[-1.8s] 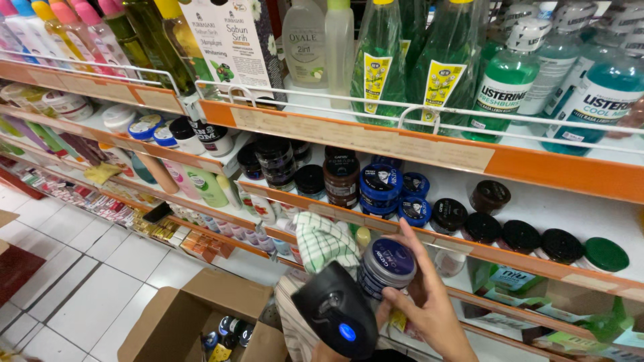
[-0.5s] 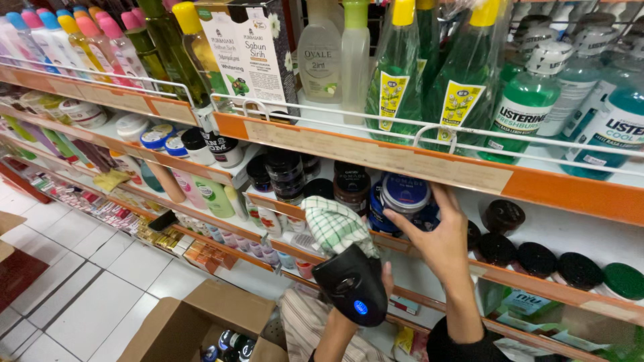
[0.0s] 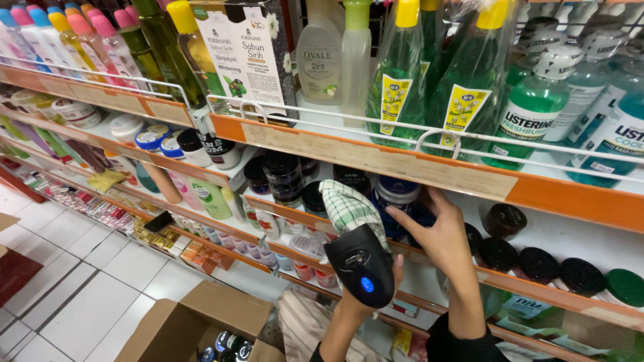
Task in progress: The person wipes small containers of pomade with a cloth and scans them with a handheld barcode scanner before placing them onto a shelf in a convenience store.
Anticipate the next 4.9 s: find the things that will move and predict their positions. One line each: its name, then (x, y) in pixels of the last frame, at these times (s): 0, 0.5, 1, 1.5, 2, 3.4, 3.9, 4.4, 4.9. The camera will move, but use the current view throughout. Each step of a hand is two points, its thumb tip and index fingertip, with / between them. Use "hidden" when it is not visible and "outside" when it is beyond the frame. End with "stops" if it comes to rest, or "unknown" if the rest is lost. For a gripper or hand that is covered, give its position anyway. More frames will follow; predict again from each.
black handheld barcode scanner: (360, 264) (358, 258) (350, 266) (310, 291) (276, 282) (458, 259) (447, 236) (448, 235) (461, 232)
green and white checked cloth: (348, 206) (348, 200) (331, 208) (259, 258) (193, 303) (382, 259) (398, 251) (402, 251) (420, 250)
left hand: (400, 257)/(392, 271) (401, 255)/(392, 267) (382, 265)/(387, 255) (322, 288)/(295, 266) (260, 332)/(222, 312) (430, 297)/(401, 257) (458, 279)/(424, 245) (454, 280)/(427, 255) (470, 286)/(446, 260)
right hand: (391, 211)/(409, 180) (389, 210)/(408, 181) (393, 260)/(407, 209) (303, 317)/(312, 254) (270, 310)/(267, 298) (498, 293)/(474, 238) (481, 266)/(466, 218) (468, 271)/(467, 217) (484, 267)/(485, 214)

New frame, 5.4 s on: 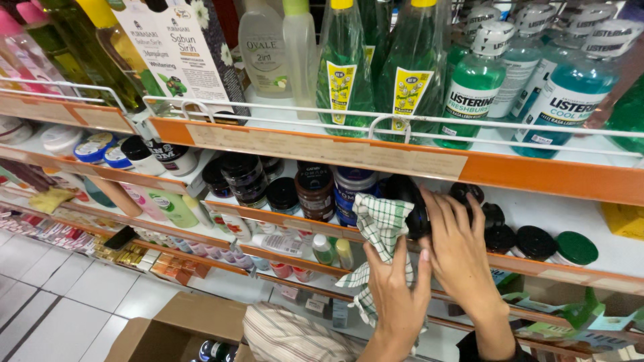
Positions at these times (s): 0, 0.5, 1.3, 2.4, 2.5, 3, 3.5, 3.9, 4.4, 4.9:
green and white checked cloth: (381, 226) (376, 227) (379, 225) (390, 216) (389, 217) (382, 223) (375, 230) (314, 247) outside outside
left hand: (425, 255)/(400, 233) (427, 257)/(398, 234) (426, 255)/(399, 231) (433, 250)/(408, 225) (433, 250)/(408, 226) (429, 257)/(400, 232) (420, 262)/(393, 236) (367, 269)/(339, 251) (169, 355)/(134, 355) outside
right hand: (423, 241)/(427, 191) (422, 242)/(430, 189) (433, 231)/(427, 192) (427, 232)/(434, 188) (425, 234)/(434, 188) (428, 249)/(435, 190) (439, 244)/(448, 194) (377, 270)/(384, 240) (186, 331)/(170, 299) (126, 356)/(108, 335)

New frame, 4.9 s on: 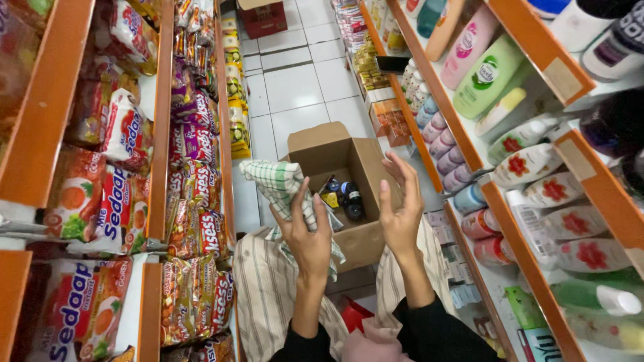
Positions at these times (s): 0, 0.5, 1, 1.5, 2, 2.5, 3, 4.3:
green and white checked cloth: (280, 189) (315, 192) (312, 245) (312, 245) (308, 218) (304, 215) (335, 204) (327, 193)
open brown cardboard box: (337, 196) (337, 196) (336, 182) (334, 185) (335, 168) (333, 170) (330, 186) (330, 186)
left hand: (319, 199)/(307, 182) (332, 200)/(327, 188) (337, 225)/(336, 222) (333, 226)/(331, 226) (331, 202)/(330, 203) (331, 208)/(328, 200) (341, 214)/(335, 200) (327, 173)/(325, 166)
right hand: (384, 182)/(392, 154) (359, 188)/(363, 174) (361, 229)/(353, 217) (363, 220)/(361, 222) (361, 202)/(354, 201) (356, 199)/(353, 196) (354, 214)/(354, 203) (333, 164)/(337, 167)

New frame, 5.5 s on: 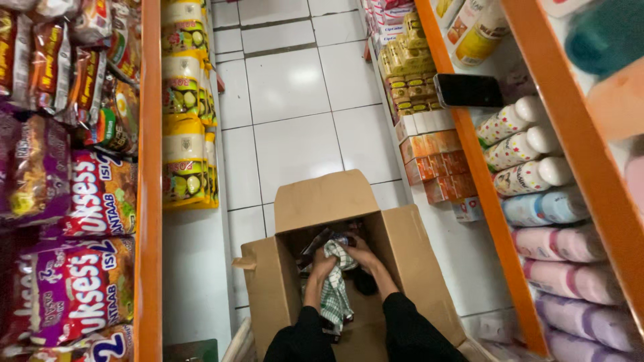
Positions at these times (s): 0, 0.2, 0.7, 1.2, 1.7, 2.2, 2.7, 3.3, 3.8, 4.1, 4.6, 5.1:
green and white checked cloth: (336, 282) (338, 294) outside outside hidden hidden hidden hidden hidden hidden outside hidden
small black jar with blue lid: (342, 242) (345, 247) (379, 332) hidden hidden hidden hidden hidden hidden hidden hidden hidden
left hand: (339, 249)/(340, 229) (340, 259)/(338, 237) (359, 346)/(358, 301) outside unknown
right hand: (334, 241)/(339, 230) (340, 250)/(340, 236) (381, 344)/(378, 315) unknown

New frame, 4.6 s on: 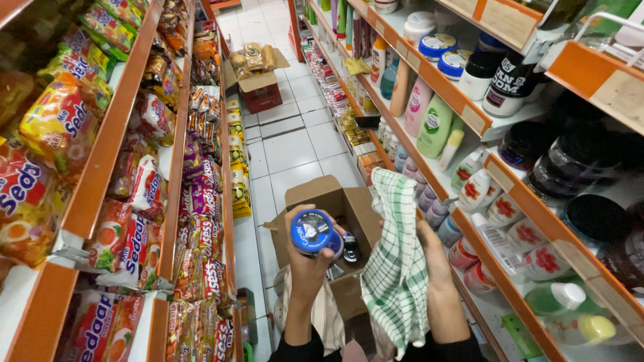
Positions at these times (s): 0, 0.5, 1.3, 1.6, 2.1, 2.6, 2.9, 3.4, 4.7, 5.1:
green and white checked cloth: (395, 256) (411, 225) (379, 238) (408, 234) (381, 232) (381, 210) (375, 222) (371, 219) (400, 218) (373, 227)
small black jar with blue lid: (312, 231) (326, 233) (341, 219) (346, 225) (344, 214) (365, 236) (342, 213) (350, 234) (370, 229) (348, 220)
navy pomade jar with silver-rimmed lid: (329, 244) (343, 255) (337, 249) (334, 247) (343, 247) (351, 246) (357, 245) (361, 264) (360, 272) (352, 261)
left hand: (333, 253)/(312, 208) (317, 264)/(335, 218) (343, 241)/(342, 207) (376, 252)/(346, 196) (379, 237)/(336, 183) (391, 260)/(351, 195) (342, 228)/(333, 185) (363, 228)/(353, 197) (363, 229)/(371, 203) (338, 211)/(357, 192)
right hand: (415, 218)/(388, 212) (426, 214)/(425, 194) (375, 244)/(371, 230) (425, 221)/(419, 201) (391, 245)/(381, 232) (391, 220)/(380, 204) (377, 231)/(372, 207) (370, 245)/(366, 211) (389, 213)/(394, 197) (364, 235)/(369, 212)

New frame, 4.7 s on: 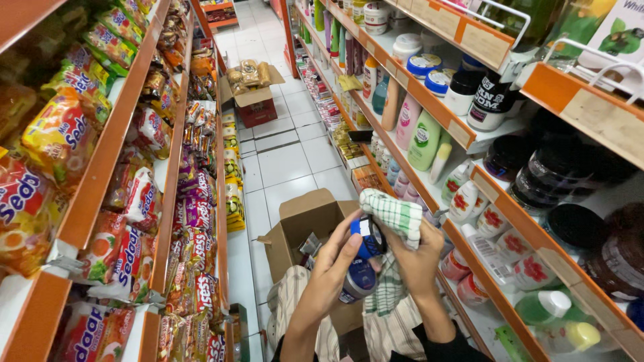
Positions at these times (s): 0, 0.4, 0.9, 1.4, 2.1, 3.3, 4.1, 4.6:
green and white checked cloth: (393, 226) (367, 235) (372, 228) (380, 257) (404, 246) (389, 229) (387, 269) (392, 245)
small black jar with blue lid: (364, 237) (343, 229) (344, 232) (324, 208) (312, 218) (337, 253) (335, 262) (339, 263)
navy pomade jar with silver-rimmed lid: (356, 281) (348, 269) (348, 273) (337, 250) (372, 241) (366, 247) (372, 249) (360, 239)
left hand: (358, 238)/(364, 212) (333, 221)/(351, 202) (334, 223)/(349, 203) (299, 215)/(316, 192) (296, 220)/(301, 195) (367, 252)/(350, 231) (370, 268)/(345, 239) (373, 254)/(343, 237)
right hand: (382, 222)/(387, 206) (359, 244)/(363, 221) (367, 244)/(369, 219) (383, 239)/(373, 229) (378, 263)/(391, 245) (388, 246)/(381, 227) (405, 231)/(391, 232) (386, 260)/(379, 244)

